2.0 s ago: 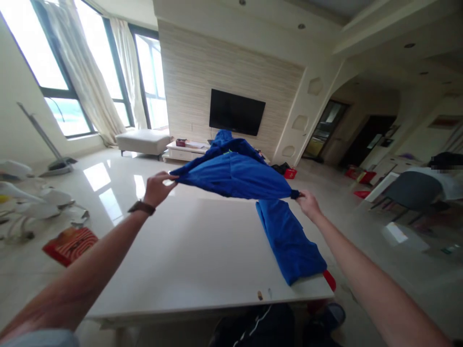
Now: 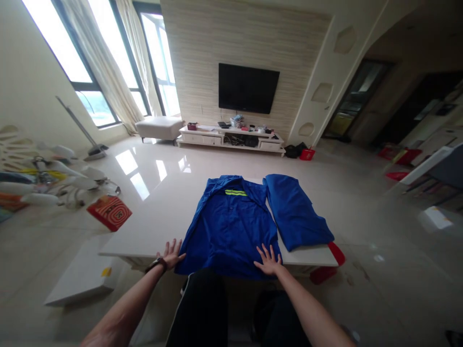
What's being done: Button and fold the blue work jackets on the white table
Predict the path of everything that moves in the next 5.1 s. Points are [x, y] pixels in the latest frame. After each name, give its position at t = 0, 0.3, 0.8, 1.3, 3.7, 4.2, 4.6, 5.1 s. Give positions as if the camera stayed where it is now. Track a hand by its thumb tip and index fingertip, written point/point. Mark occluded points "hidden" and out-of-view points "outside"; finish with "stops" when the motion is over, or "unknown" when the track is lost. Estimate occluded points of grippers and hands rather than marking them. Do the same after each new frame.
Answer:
left hand: [184, 254]/[179, 241] [188, 248]/[186, 237] [189, 239]/[191, 228] [191, 237]/[193, 228] [215, 235]/[218, 229] [214, 225]/[213, 219] [211, 218]/[208, 215] [210, 209]/[209, 207]
right hand: [255, 263]/[257, 248] [254, 253]/[256, 244] [256, 253]/[253, 238] [254, 243]/[250, 232] unknown

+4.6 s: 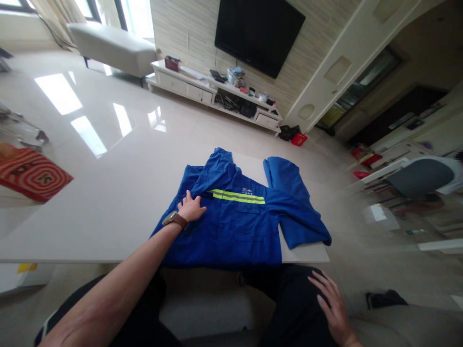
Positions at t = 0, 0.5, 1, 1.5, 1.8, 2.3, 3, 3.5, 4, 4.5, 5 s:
left hand: [205, 207]/[200, 200] [205, 195]/[202, 190] [202, 192]/[203, 190] [202, 190]/[205, 189] [209, 197]/[209, 196] [208, 211]/[211, 206] [199, 211]/[203, 205] [200, 216]/[206, 210] [196, 209]/[202, 205] [195, 205]/[201, 203] [192, 208]/[200, 205]

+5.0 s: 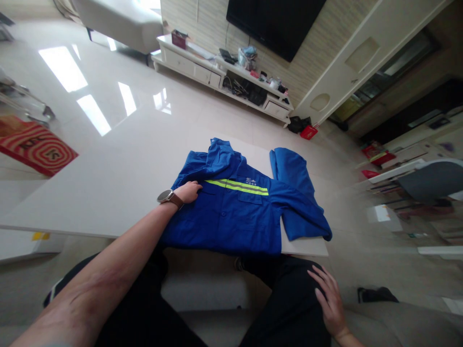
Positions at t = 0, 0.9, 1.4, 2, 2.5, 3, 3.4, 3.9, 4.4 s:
left hand: [195, 193]/[203, 191] [203, 191]/[205, 193] [204, 187]/[205, 189] [204, 187]/[204, 189] stops

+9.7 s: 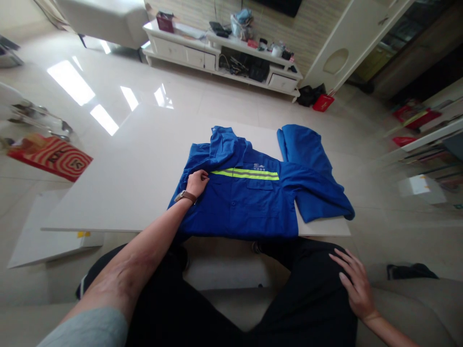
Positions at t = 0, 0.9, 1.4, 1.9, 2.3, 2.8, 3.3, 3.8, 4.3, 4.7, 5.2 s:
right hand: [340, 273]/[331, 256] [342, 275]/[332, 258] [341, 274]/[331, 257] [341, 274]/[331, 257] [341, 274]/[331, 257] [341, 274]/[332, 257] [340, 273]/[331, 257] [338, 272]/[329, 255] [327, 265]/[319, 249] [293, 239]/[289, 232] [209, 179]/[212, 173]

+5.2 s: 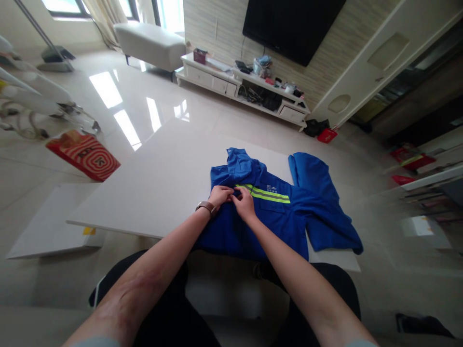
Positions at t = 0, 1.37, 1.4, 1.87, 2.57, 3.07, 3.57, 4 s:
right hand: [230, 194]/[233, 189] [236, 195]/[236, 196] [236, 195]/[236, 197] [239, 197]/[236, 198] [241, 194]/[238, 196] [239, 195]/[238, 195] stops

